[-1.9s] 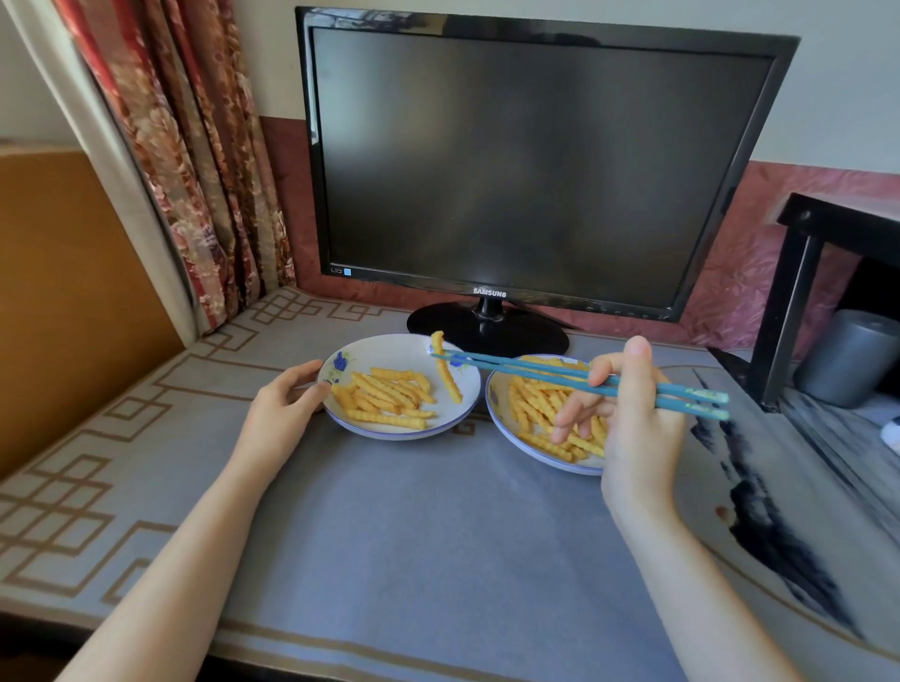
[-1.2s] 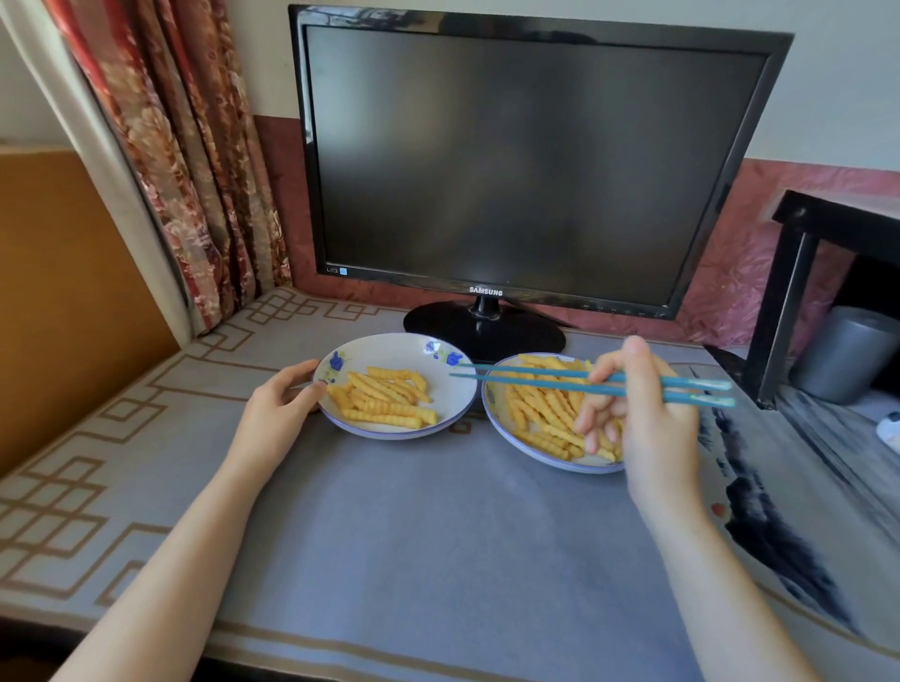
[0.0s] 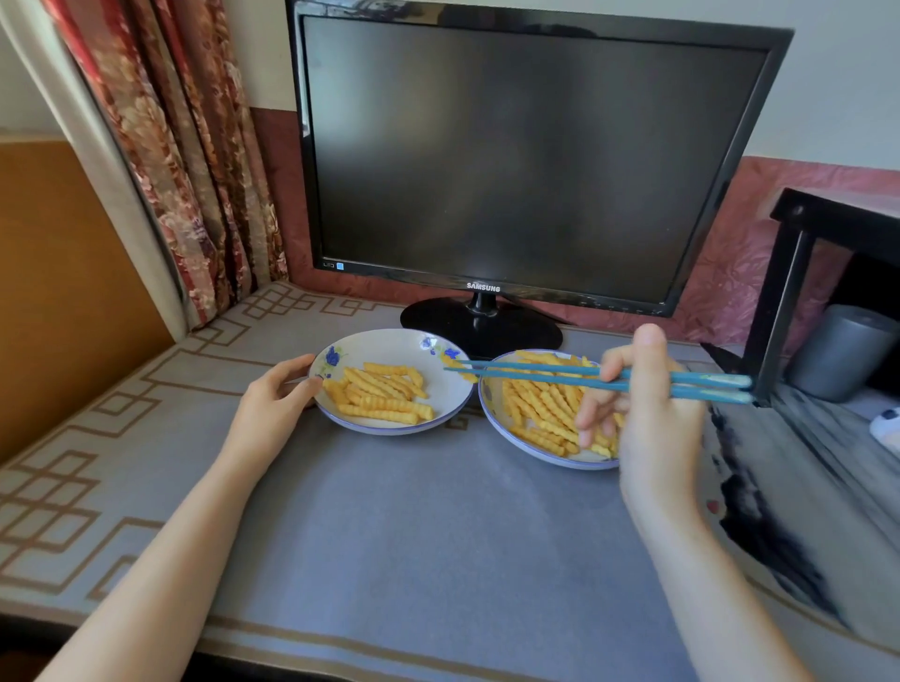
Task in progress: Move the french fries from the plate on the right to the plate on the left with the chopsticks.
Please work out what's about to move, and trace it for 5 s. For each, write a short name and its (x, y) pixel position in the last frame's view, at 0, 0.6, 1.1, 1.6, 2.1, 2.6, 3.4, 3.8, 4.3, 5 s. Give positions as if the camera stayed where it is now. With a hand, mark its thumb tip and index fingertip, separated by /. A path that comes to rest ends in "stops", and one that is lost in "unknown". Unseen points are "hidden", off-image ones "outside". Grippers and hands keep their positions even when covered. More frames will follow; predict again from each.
pair of teal chopsticks: (599, 377) (526, 396) (690, 375) (705, 393) (705, 394) (541, 374) (634, 355) (621, 354) (609, 328) (523, 360)
short crinkle-cut fry: (458, 367) (405, 381) hidden hidden hidden hidden hidden hidden hidden hidden
long crinkle-cut fry: hidden hidden (569, 372) (569, 372) (548, 362) (434, 369) (417, 387) stops
short crinkle-cut fry: hidden hidden hidden hidden hidden hidden (534, 358) (536, 356) (489, 329) (431, 374)
right hand: (647, 331)/(605, 380) (556, 355)/(530, 400) (731, 334)/(687, 374) (751, 351)/(705, 392) (765, 356)/(713, 396) (570, 331)/(542, 379) (663, 309)/(627, 349) (648, 307)/(618, 351) (648, 277)/(609, 326) (551, 319)/(528, 359)

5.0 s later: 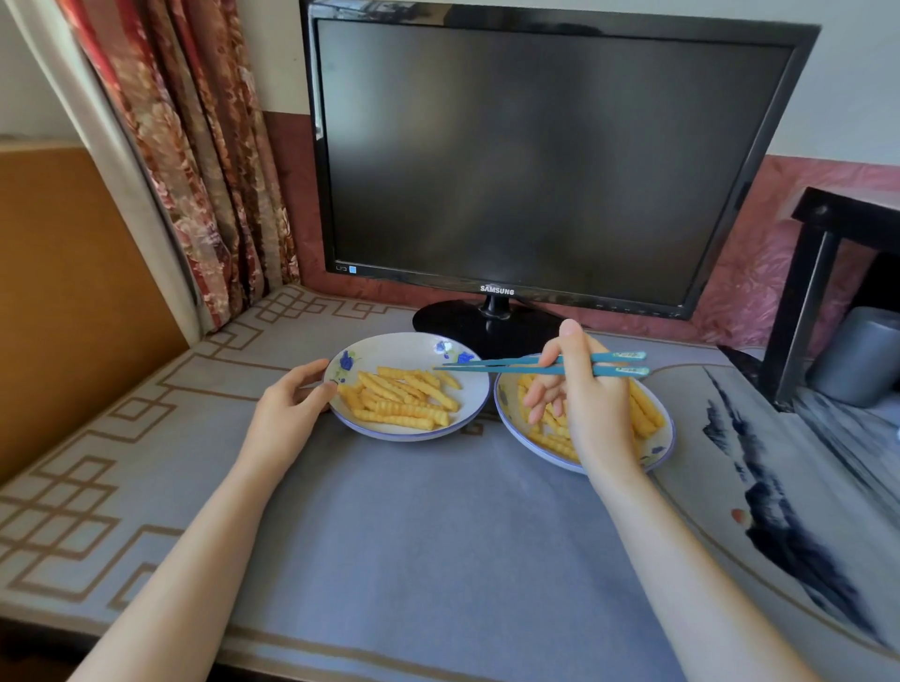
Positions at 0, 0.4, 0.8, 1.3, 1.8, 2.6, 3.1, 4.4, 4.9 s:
pair of teal chopsticks: (543, 366) (656, 346) (691, 347) (688, 347) (663, 346) (521, 377) (658, 347) (679, 344) (667, 343)
crinkle-cut fry: hidden hidden hidden (547, 379) (545, 381) (414, 391) (413, 389) hidden hidden
short crinkle-cut fry: hidden hidden hidden hidden hidden hidden hidden (555, 374) (544, 357)
right hand: (571, 324)/(547, 364) (694, 299)/(658, 342) (723, 296)/(689, 341) (710, 301)/(686, 341) (680, 288)/(653, 345) (548, 330)/(527, 379) (687, 298)/(655, 342) (708, 294)/(677, 339) (705, 292)/(665, 340)

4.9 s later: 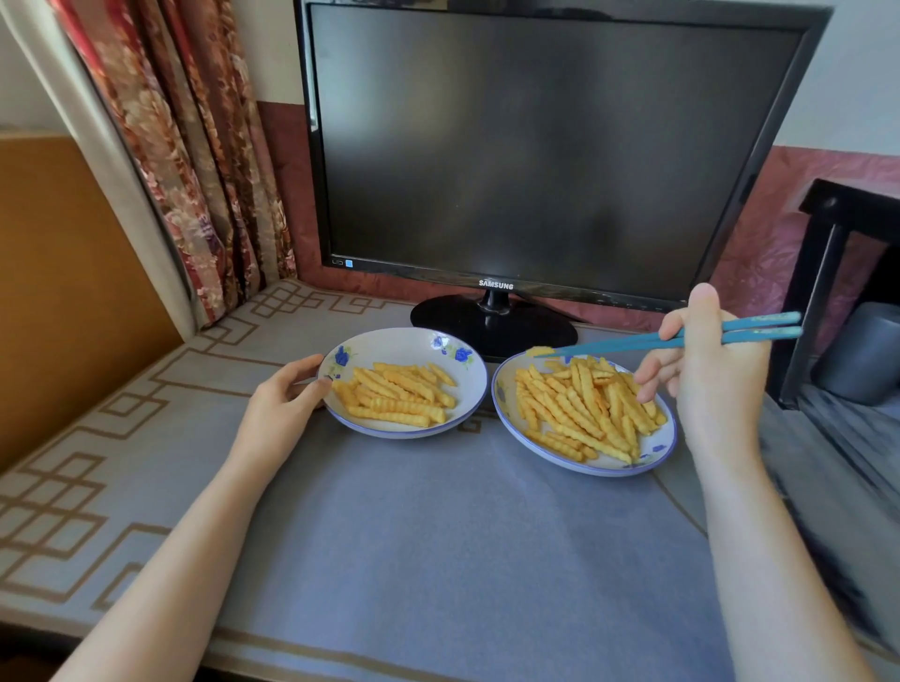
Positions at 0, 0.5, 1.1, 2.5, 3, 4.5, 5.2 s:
pair of teal chopsticks: (669, 339) (531, 366) (650, 342) (632, 341) (543, 364) (632, 347) (624, 341)
short crinkle-cut fry: (543, 353) (428, 361) (425, 371) stops
short crinkle-cut fry: hidden hidden (557, 372) (491, 345) (419, 378) hidden hidden
thick crinkle-cut fry: hidden hidden hidden hidden hidden (510, 368) (483, 337)
right hand: (709, 286)/(667, 336) (558, 325)/(537, 370) (675, 290)/(646, 339) (669, 293)/(635, 341) (573, 316)/(552, 365) (664, 296)/(633, 344) (668, 294)/(631, 341)

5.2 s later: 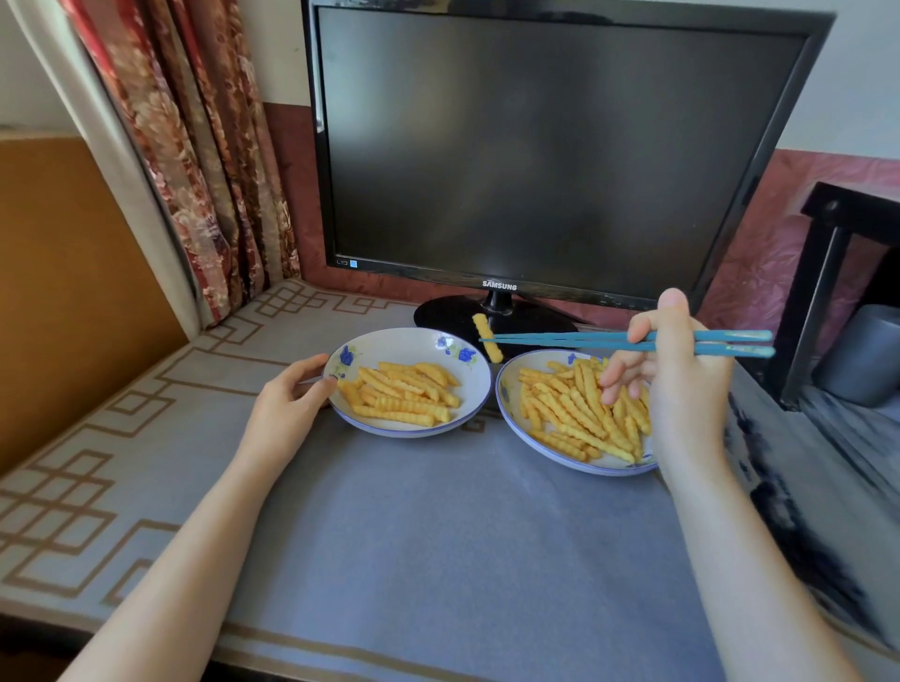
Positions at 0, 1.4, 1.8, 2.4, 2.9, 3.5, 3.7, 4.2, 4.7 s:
pair of teal chopsticks: (629, 342) (654, 350) (644, 339) (518, 370) (655, 341) (654, 353) stops
thick crinkle-cut fry: (487, 337) (435, 370) (435, 370) (435, 370) hidden hidden hidden hidden hidden
long crinkle-cut fry: hidden (541, 385) (511, 347) (427, 376) stops
right hand: (672, 295)/(636, 342) (678, 298)/(651, 344) (690, 291)/(650, 337) (543, 331)/(524, 373) (688, 293)/(659, 339) (677, 298)/(654, 347) (690, 289)/(657, 343) (678, 297)/(658, 344) (684, 289)/(655, 342)

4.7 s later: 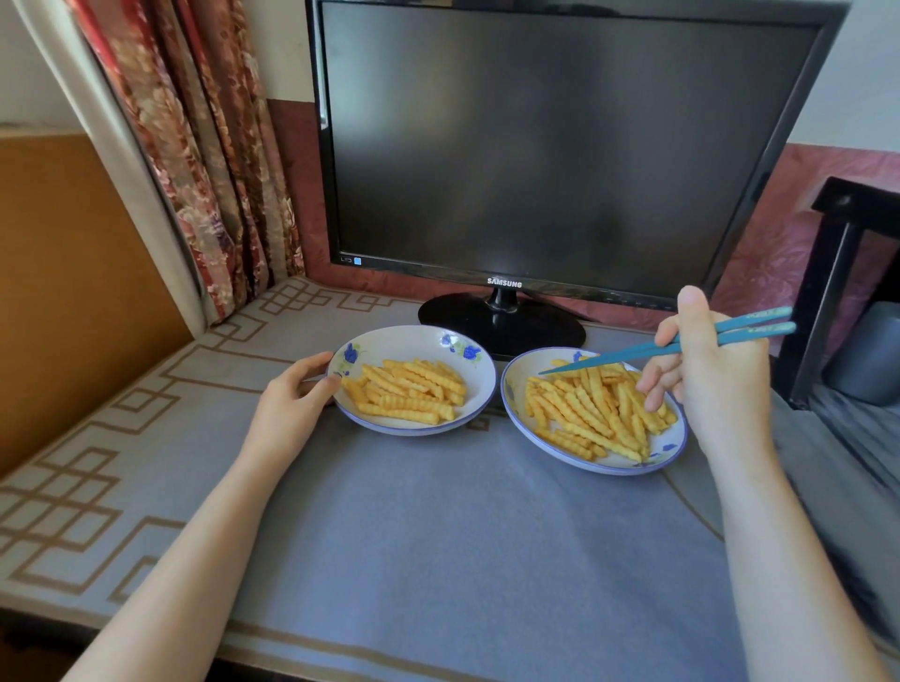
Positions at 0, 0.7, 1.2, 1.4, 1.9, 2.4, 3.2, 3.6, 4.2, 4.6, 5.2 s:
pair of teal chopsticks: (668, 346) (658, 347) (650, 344) (648, 347) (658, 346) (550, 361) (673, 347) (668, 342) (527, 365) (485, 382) (665, 342)
short crinkle-cut fry: hidden (544, 384) (530, 368) (535, 370) (535, 363) (446, 353) (437, 365) (437, 365) hidden hidden hidden
short crinkle-cut fry: hidden hidden hidden hidden hidden hidden (559, 367) (551, 359) (394, 361) (371, 376) (371, 377)
right hand: (694, 286)/(663, 340) (687, 284)/(650, 340) (684, 290)/(649, 339) (678, 293)/(646, 341) (693, 289)/(657, 340) (575, 318)/(552, 360) (690, 293)/(665, 342) (696, 287)/(662, 340) (563, 320)/(537, 368) (511, 342)/(493, 387) (693, 291)/(661, 336)

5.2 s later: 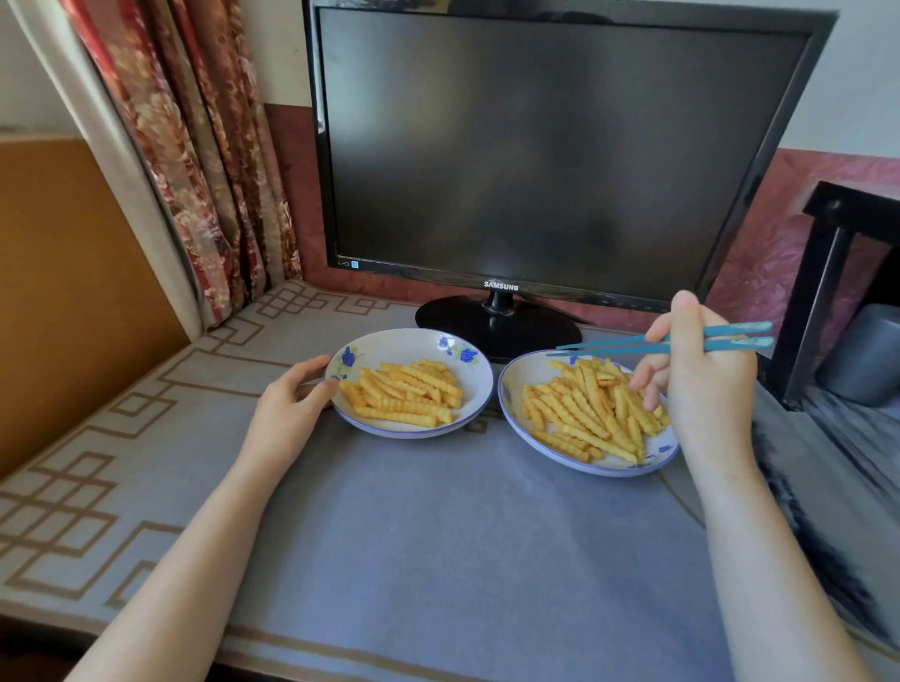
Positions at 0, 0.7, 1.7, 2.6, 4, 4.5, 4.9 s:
pair of teal chopsticks: (660, 345) (642, 350) (624, 341) (650, 338) (659, 329) (537, 367) (677, 342)
curved crinkle-cut fry: (565, 371) (552, 368) (487, 333) (435, 366) stops
crinkle-cut fry: hidden hidden hidden hidden (504, 338) (418, 391) (420, 392)
right hand: (687, 294)/(656, 339) (669, 297)/(633, 347) (660, 294)/(624, 341) (673, 290)/(651, 334) (707, 274)/(665, 326) (565, 312)/(547, 366) (710, 289)/(688, 337)

